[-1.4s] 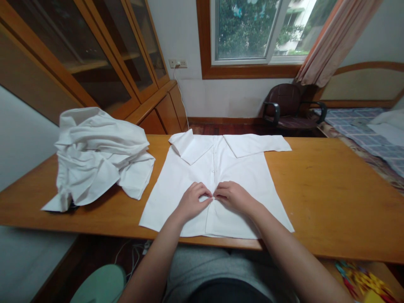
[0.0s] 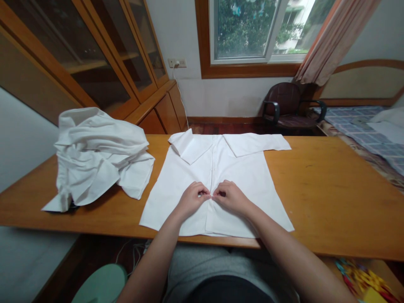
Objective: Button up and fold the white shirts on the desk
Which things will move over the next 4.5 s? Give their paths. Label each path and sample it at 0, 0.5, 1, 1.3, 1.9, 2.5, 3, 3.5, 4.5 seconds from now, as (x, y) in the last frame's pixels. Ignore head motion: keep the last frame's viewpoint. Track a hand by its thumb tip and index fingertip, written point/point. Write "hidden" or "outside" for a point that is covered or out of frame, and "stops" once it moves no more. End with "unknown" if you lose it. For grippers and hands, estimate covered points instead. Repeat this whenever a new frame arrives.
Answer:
right hand: (212, 197)/(215, 199) (214, 197)/(216, 199) (215, 197)/(215, 198) (216, 198)/(214, 199) (215, 198)/(215, 199) (214, 198)/(216, 197) (214, 195)/(211, 185) (216, 194)/(215, 194) (232, 190)/(233, 190)

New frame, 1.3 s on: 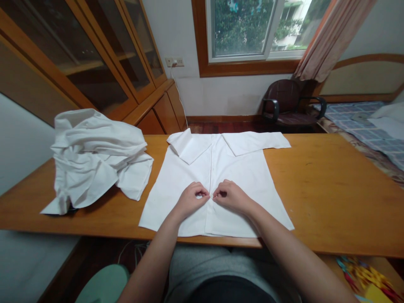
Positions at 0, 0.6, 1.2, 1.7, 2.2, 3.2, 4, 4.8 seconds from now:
white button-up shirt: (214, 174) (214, 174) (214, 174) (214, 175) (214, 175) (215, 176) (220, 184) (216, 186)
left hand: (208, 196)/(209, 198) (208, 197)/(209, 199) (209, 197)/(209, 199) (210, 196)/(209, 199) (209, 193)/(211, 194) (206, 195)/(206, 197) (182, 195)/(180, 200) (210, 172)/(207, 170)
right hand: (215, 198)/(214, 199) (214, 198)/(214, 199) (213, 197)/(215, 197) (214, 195)/(210, 184) (215, 194)/(214, 193) (232, 189)/(232, 190) (223, 171)/(228, 165) (215, 159)/(216, 161)

